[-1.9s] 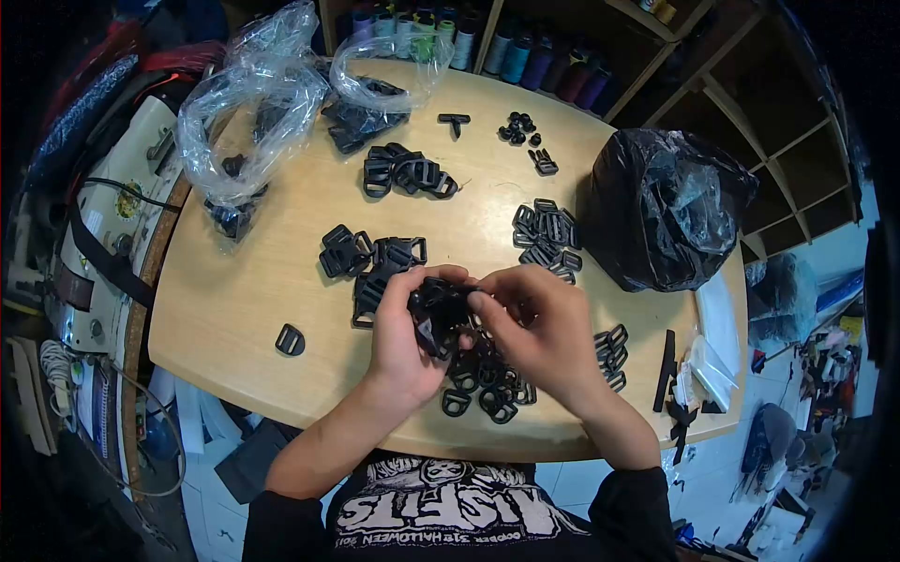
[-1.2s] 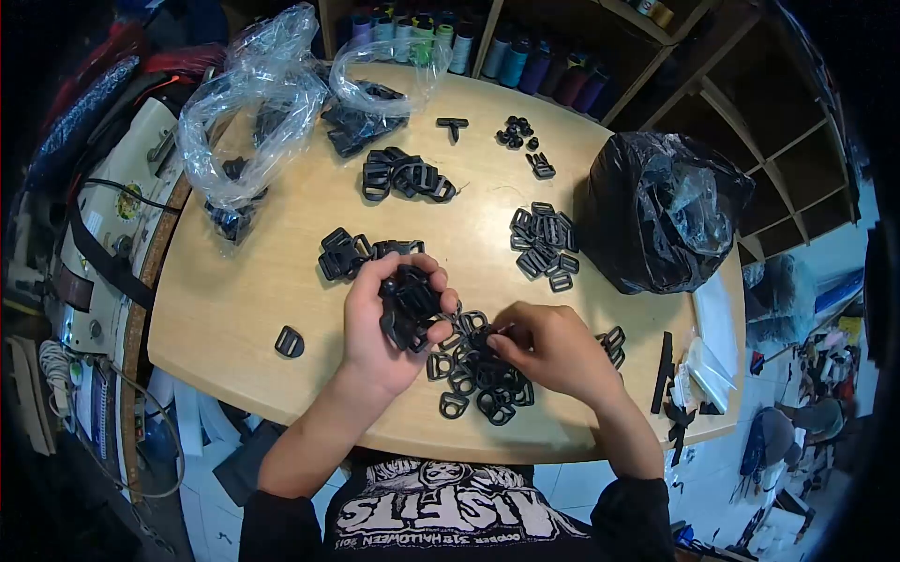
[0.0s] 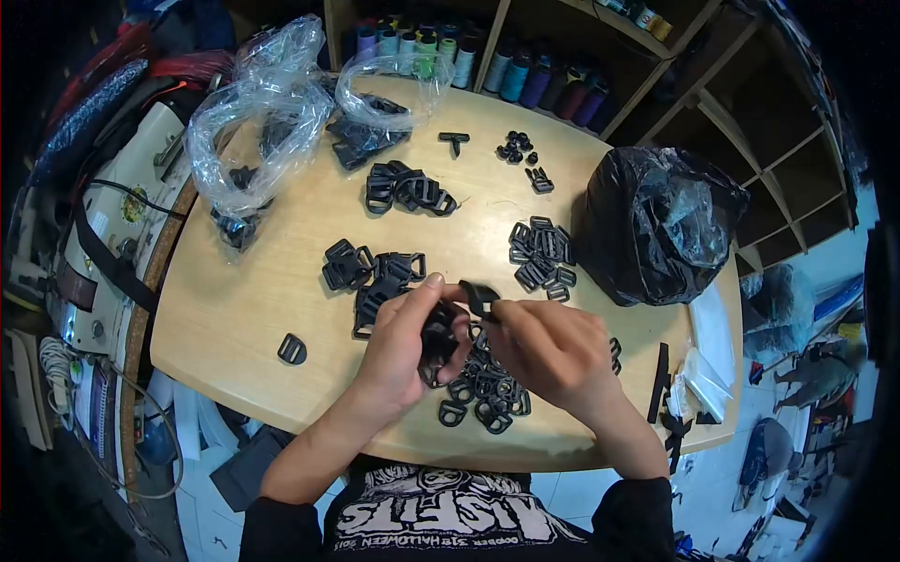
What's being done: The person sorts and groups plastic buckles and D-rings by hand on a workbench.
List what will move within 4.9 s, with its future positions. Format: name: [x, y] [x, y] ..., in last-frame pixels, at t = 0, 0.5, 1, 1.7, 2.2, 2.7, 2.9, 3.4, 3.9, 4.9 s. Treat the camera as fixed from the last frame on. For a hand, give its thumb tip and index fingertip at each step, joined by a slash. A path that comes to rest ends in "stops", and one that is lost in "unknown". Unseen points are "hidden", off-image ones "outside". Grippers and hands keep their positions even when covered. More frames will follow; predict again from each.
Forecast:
handful of black buckles and D-rings: [439, 337] [445, 355] [432, 394] [426, 337] [440, 338] [424, 326] [423, 325] [421, 317] [427, 318] [401, 320]
black ladder-lock buckle: [480, 298] [475, 314] [436, 213] hidden hidden hidden hidden hidden hidden hidden
small black cord stopper: hidden hidden hidden hidden [530, 154] [527, 144] [528, 145] [524, 157] [520, 169] [520, 169]
left hand: [432, 277]/[461, 302] [444, 292]/[473, 320] [431, 342]/[469, 363] [384, 271]/[446, 288] [422, 280]/[469, 307] [402, 271]/[453, 293] [400, 271]/[451, 291] [393, 266]/[449, 270] [395, 271]/[447, 277] [398, 275]/[429, 286]
right hand: [499, 333]/[507, 311] [482, 345]/[482, 298] [428, 236]/[441, 187] [417, 320]/[412, 288] [528, 161]/[530, 154] [527, 146]/[530, 137] [530, 142]/[531, 135] [497, 179]/[494, 174] [458, 323]/[463, 300] [476, 311]/[470, 259]

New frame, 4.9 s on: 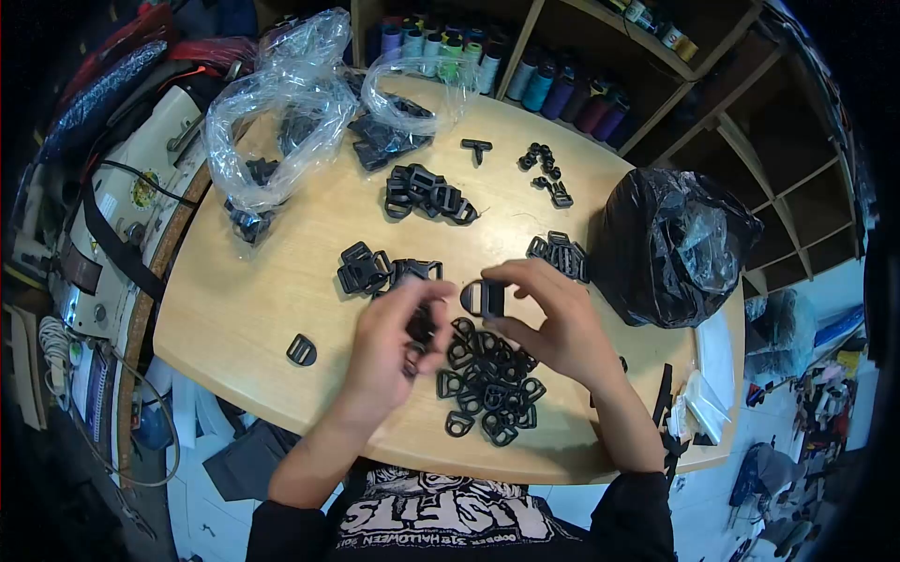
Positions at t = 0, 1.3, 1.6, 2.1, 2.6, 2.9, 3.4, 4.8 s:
handful of black buckles and D-rings: [419, 332] [409, 312] [383, 296] [420, 287] [455, 278] [501, 336] hidden hidden
black ladder-lock buckle: [484, 298] hidden [428, 238] [421, 231] [417, 223] stops
black rectangular strap slider: hidden [411, 289] [523, 251] [633, 354] [618, 362] stops
black plastic D-ring: hidden hidden hidden hidden hidden [527, 319] [559, 345] hidden
black plastic D-ring: hidden [407, 335] [378, 338] [418, 343] [458, 346] [482, 348] [440, 321] hidden
left hand: [419, 286]/[449, 299] [376, 259]/[433, 257] [373, 249]/[401, 265] [422, 247]/[415, 229] [475, 197]/[504, 242] [522, 243]/[556, 295] [468, 224]/[508, 263] [285, 308]/[285, 292]
right hand: [495, 326]/[493, 275] [431, 297]/[434, 275] [552, 261]/[543, 250] [651, 360]/[645, 339] [643, 358]/[642, 346] [575, 353]/[584, 309] [557, 368]/[567, 332] [681, 285]/[683, 270]

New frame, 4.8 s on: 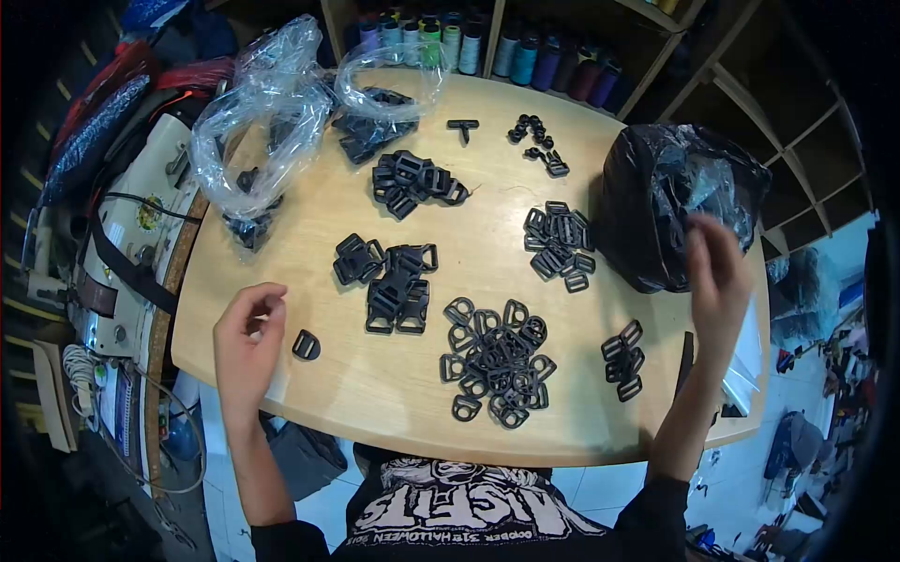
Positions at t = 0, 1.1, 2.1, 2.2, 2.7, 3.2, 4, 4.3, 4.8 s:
handful of black buckles: hidden hidden hidden hidden hidden hidden [707, 216] [613, 263] hidden
small black plastic fastener: hidden [697, 205] [508, 347] [503, 345] hidden hidden hidden hidden hidden
left hand: [279, 305]/[279, 289] [459, 272]/[464, 257] [503, 323]/[503, 318] [493, 311]/[494, 304] [485, 296]/[491, 276] [504, 314]/[515, 290] [576, 292]/[586, 286] [549, 247]/[592, 264] [474, 233]/[521, 235]
right hand: [686, 242]/[686, 225] [703, 203]/[702, 196] [528, 355]/[522, 339] [528, 344]/[524, 330] [674, 236]/[677, 213] [673, 236]/[667, 204] [719, 191]/[699, 182] [612, 223]/[598, 208] [486, 271]/[492, 240]

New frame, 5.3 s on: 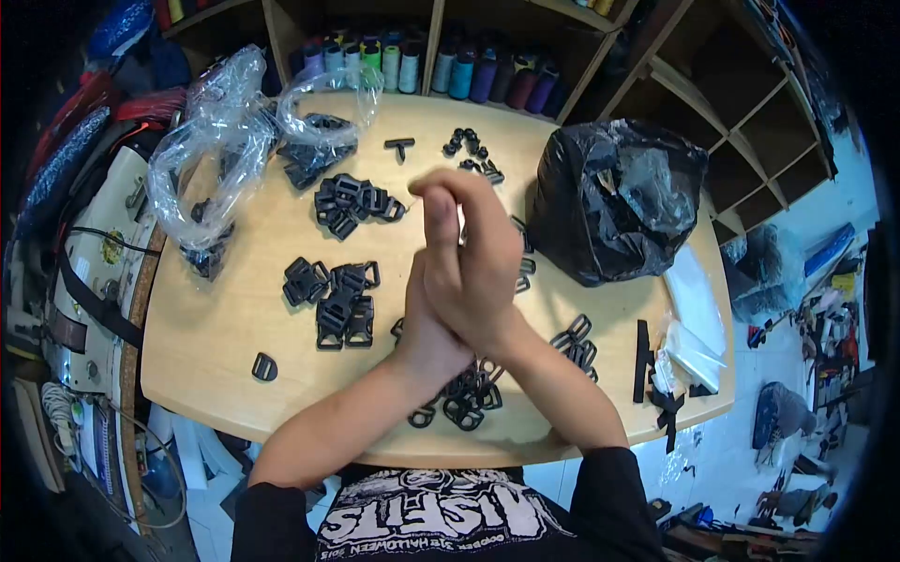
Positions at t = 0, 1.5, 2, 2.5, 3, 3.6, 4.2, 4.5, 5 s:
black plastic bag: [619, 201] [633, 189] [649, 200] [640, 202] stops
black pronged buckle half: [491, 171] [491, 171] [491, 171] [489, 173] [525, 188] hidden hidden hidden [485, 174]
left hand: [435, 239]/[474, 247] [363, 252]/[381, 271] [365, 252]/[382, 271] [362, 252]/[382, 270] [358, 252]/[378, 270] [345, 245]/[368, 263] [337, 240]/[380, 254] [331, 236]/[386, 259] [332, 237]/[391, 267]
right hand: [436, 190]/[429, 184] [519, 162]/[533, 156] [561, 199]/[577, 165] [496, 172]/[512, 164] [523, 171]/[540, 177] [500, 159]/[503, 153] [481, 181]/[503, 156] [461, 175]/[466, 151] [360, 248]/[360, 239]

